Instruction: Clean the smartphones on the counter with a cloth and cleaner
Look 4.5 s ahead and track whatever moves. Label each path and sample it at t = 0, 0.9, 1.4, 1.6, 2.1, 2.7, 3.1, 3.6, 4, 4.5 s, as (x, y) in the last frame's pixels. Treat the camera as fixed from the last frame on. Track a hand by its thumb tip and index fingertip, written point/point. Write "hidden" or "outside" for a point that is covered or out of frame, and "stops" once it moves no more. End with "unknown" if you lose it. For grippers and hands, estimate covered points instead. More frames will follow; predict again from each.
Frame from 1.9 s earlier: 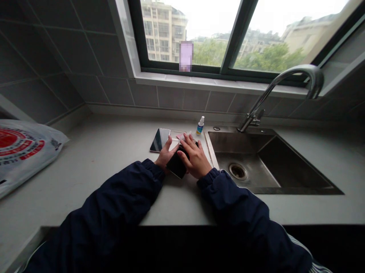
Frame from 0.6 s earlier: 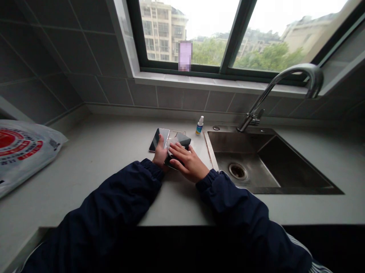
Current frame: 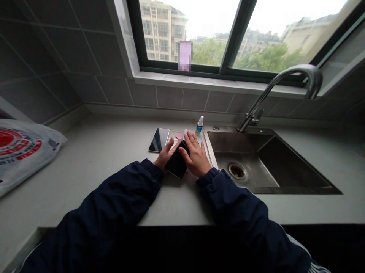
black smartphone: (180, 159) (172, 145) (178, 153) (178, 153) (172, 146) (178, 152) (179, 158) (181, 157) (181, 157) (177, 151)
small white cleaning cloth: (186, 136) (174, 146) (187, 138) (187, 137) (172, 148) (181, 141) (185, 136) (179, 141) (179, 140) (168, 150)
left hand: (173, 137)/(187, 137) (160, 134)/(180, 133) (170, 136)/(186, 139) (171, 136)/(186, 138) (160, 133)/(181, 134) (167, 135)/(184, 136) (174, 137)/(189, 136) (173, 137)/(185, 136) (174, 137)/(186, 137) (165, 134)/(184, 139)
right hand: (180, 149)/(183, 134) (174, 158)/(167, 155) (181, 148)/(183, 135) (181, 148)/(185, 134) (172, 162)/(166, 157) (178, 152)/(175, 142) (180, 150)/(182, 134) (173, 158)/(173, 139) (174, 157)/(172, 140) (170, 164)/(164, 158)

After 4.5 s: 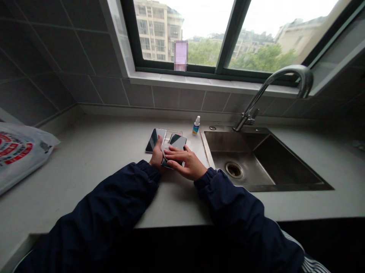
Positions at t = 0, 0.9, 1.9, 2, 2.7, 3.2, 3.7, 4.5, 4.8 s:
small white cleaning cloth: (166, 151) (166, 155) (173, 146) (175, 142) (177, 143) (178, 143) (179, 144) (183, 140) (183, 139)
right hand: (168, 164)/(162, 158) (170, 159)/(167, 164) (172, 158)/(166, 155) (173, 156)/(168, 149) (180, 149)/(176, 147) (176, 153)/(174, 155) (179, 149)/(181, 155) (179, 150)/(177, 149) (179, 150)/(175, 148)

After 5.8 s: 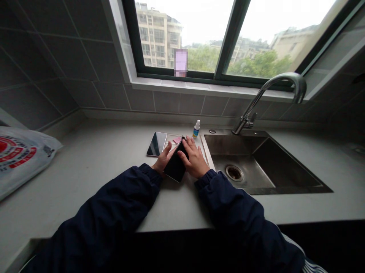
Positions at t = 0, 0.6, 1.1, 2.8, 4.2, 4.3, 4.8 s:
black smartphone: (177, 162) (173, 151) (171, 150) (171, 153) (178, 159) (178, 158) (174, 152)
small white cleaning cloth: (186, 140) (168, 154) (167, 153) (166, 155) (185, 140) (185, 140) (177, 145)
left hand: (171, 142)/(186, 142) (157, 138)/(182, 143) (154, 138)/(180, 143) (152, 139)/(177, 141) (171, 141)/(183, 140) (169, 141)/(183, 140) (157, 138)/(178, 138)
right hand: (179, 153)/(181, 139) (170, 168)/(166, 166) (168, 171)/(162, 160) (166, 174)/(159, 165) (179, 152)/(182, 137) (179, 152)/(182, 138) (173, 158)/(169, 152)

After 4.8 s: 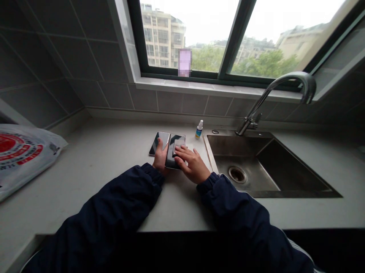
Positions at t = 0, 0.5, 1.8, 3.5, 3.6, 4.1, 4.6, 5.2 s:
black smartphone: (176, 152) (168, 148) (180, 159) (178, 153) (181, 158) (181, 161) (182, 165) (180, 160)
small white cleaning cloth: (179, 146) (173, 151) (189, 140) (175, 146) (178, 144) (190, 139) (191, 142) (192, 142)
left hand: (160, 138)/(181, 138) (150, 138)/(171, 134) (176, 143)/(187, 142) (166, 138)/(186, 143) (169, 139)/(185, 141) (176, 142)/(188, 141) (183, 152)/(188, 145) (178, 147)/(187, 146)
right hand: (176, 159)/(172, 152) (175, 163)/(169, 161) (182, 152)/(185, 137) (171, 167)/(166, 153) (174, 162)/(171, 147) (184, 151)/(185, 136) (185, 150)/(184, 138) (189, 147)/(188, 138)

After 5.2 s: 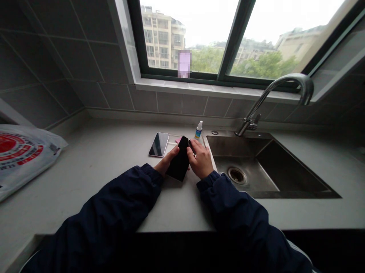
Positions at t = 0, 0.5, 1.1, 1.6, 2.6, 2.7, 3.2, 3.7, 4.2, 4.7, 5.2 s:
black smartphone: (180, 160) (180, 161) (177, 156) (171, 150) (175, 151) (176, 151) (178, 155) (178, 158) (178, 157) (177, 154) (178, 158)
small white cleaning cloth: (191, 143) (189, 143) (183, 143) (168, 155) (170, 152) (172, 149) (177, 146) (184, 142) stops
left hand: (178, 147)/(187, 147) (180, 149)/(186, 144) (173, 141)/(185, 141) (153, 138)/(176, 140) (160, 138)/(180, 140) (160, 139)/(181, 141) (166, 138)/(183, 141) (175, 141)/(186, 140) (176, 143)/(186, 140) (173, 141)/(185, 139) (176, 143)/(187, 141)
right hand: (189, 148)/(188, 139) (188, 149)/(186, 139) (177, 160)/(174, 146) (169, 172)/(164, 169) (172, 164)/(167, 158) (173, 163)/(168, 157) (176, 159)/(172, 149) (179, 156)/(181, 140) (180, 154)/(183, 138) unknown

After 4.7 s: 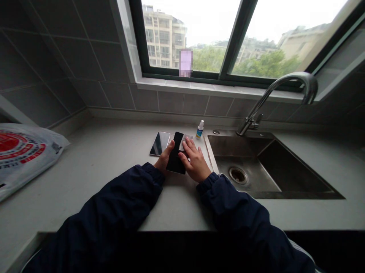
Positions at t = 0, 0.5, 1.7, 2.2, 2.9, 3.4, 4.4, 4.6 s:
black smartphone: (178, 153) (180, 157) (181, 158) (180, 158) (180, 159) (180, 158) (171, 149) (171, 149)
small white cleaning cloth: (187, 141) (188, 141) (187, 142) (186, 143) (185, 143) (185, 143) (175, 152) (174, 152)
left hand: (174, 140)/(186, 139) (178, 143)/(189, 140) (178, 143)/(191, 141) (179, 143)/(191, 141) (178, 142)/(190, 140) (177, 141)/(188, 138) (157, 137)/(177, 137) (156, 138)/(176, 137)

